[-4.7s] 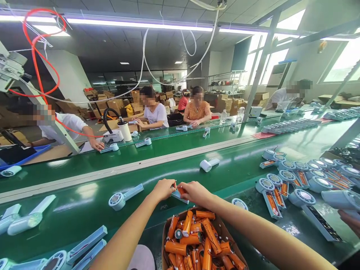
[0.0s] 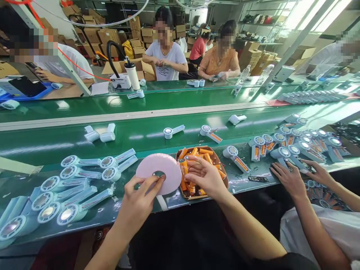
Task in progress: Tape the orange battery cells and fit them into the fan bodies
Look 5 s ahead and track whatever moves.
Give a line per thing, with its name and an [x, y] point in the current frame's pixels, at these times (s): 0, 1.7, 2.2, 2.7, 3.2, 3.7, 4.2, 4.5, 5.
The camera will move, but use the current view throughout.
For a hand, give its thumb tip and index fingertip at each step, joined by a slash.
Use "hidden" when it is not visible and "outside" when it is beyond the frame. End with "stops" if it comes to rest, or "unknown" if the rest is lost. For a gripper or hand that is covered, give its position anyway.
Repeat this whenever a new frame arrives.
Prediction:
white tape roll: [159, 174] [143, 179] [143, 177] [142, 174] [148, 166] [161, 170] [162, 174] [162, 174] [161, 169]
light blue fan body: [173, 131] [182, 132] [187, 132] [197, 133] stops
orange battery cell: [185, 168] [184, 128] [191, 131] [202, 136] stops
orange battery cell: hidden hidden hidden hidden hidden hidden [192, 160] [185, 170] [187, 174]
left hand: [147, 187]/[161, 178] [138, 138]/[135, 143] [186, 124]/[185, 128] [140, 188]/[147, 177] [151, 182]/[151, 168] [163, 183]/[162, 171] [154, 189]/[164, 174] [154, 187]/[166, 175] [151, 179]/[167, 171]
right hand: [181, 179]/[182, 166] [184, 133]/[180, 129] unknown

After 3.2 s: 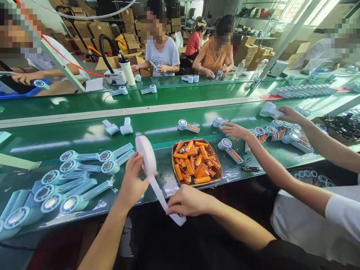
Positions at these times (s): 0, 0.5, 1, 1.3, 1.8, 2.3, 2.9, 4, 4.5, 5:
white tape roll: [146, 155] [159, 160] [160, 163] [159, 163] [158, 158] [157, 175] [161, 171] stops
light blue fan body: [127, 127] [127, 127] [127, 127] [127, 127] [127, 127] [127, 127] [161, 124] hidden [209, 124] [211, 126]
orange battery cell: hidden hidden [183, 149] [178, 158] [181, 163] [236, 125] [221, 151] hidden hidden [215, 126]
left hand: [149, 172]/[149, 159] [161, 174]/[160, 162] [153, 179]/[162, 166] [153, 177]/[163, 166] [149, 170]/[165, 161] [157, 185]/[157, 167] [163, 133]/[161, 128] unknown
right hand: [164, 213]/[169, 218] [178, 156]/[173, 158] [189, 152]/[191, 146] [178, 163]/[183, 159] [177, 170]/[181, 168] [235, 128]/[235, 125] [220, 158]/[219, 146] unknown

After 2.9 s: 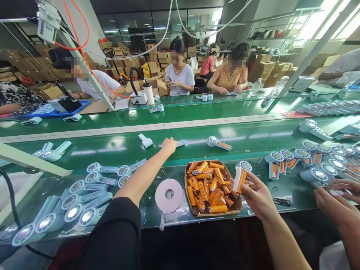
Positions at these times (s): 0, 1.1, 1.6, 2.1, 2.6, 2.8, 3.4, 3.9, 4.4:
white tape roll: [169, 195] [169, 195] [169, 195] [169, 195] [169, 195] [169, 194] [162, 194] [158, 184] [152, 183]
light blue fan body: [177, 144] hidden [223, 149] [229, 153] [219, 155] stops
orange battery cell: [241, 181] hidden hidden [241, 155] [229, 156] [225, 157] stops

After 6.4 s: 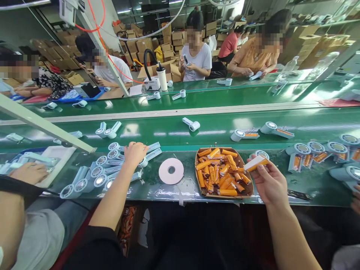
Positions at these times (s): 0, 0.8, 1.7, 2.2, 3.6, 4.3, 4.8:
white tape roll: [171, 171] [171, 171] [171, 171] [169, 167] [177, 165] [167, 154] [167, 154]
light blue fan body: [145, 149] hidden [205, 127] stops
light blue fan body: [191, 124] [191, 124] [191, 124] [191, 124] [191, 124] [219, 119] [235, 119]
orange battery cell: [256, 164] [192, 129] [192, 135] stops
orange battery cell: hidden hidden hidden hidden [203, 161] [262, 172] hidden
right hand: [256, 164]/[256, 159] [191, 131]/[188, 126] [196, 147]/[192, 145] [180, 211]/[179, 209] [196, 167]/[197, 159] [258, 176]/[260, 159] unknown

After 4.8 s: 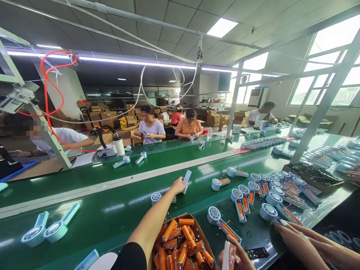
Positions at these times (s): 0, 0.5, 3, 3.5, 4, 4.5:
white tape roll: [105, 262] [105, 262] hidden outside outside outside
light blue fan body: [186, 181] [139, 198] [133, 225] stops
left hand: [187, 185]/[184, 182] [140, 201]/[142, 205] unknown

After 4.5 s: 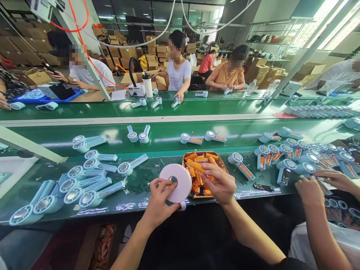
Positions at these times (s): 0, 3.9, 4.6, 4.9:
white tape roll: [175, 182] [148, 168] [163, 176] [166, 176]
orange battery cell: [196, 166] [184, 145] stops
left hand: [174, 200]/[177, 184] [162, 183]/[155, 171] [174, 191]/[167, 179] [169, 193]/[168, 180]

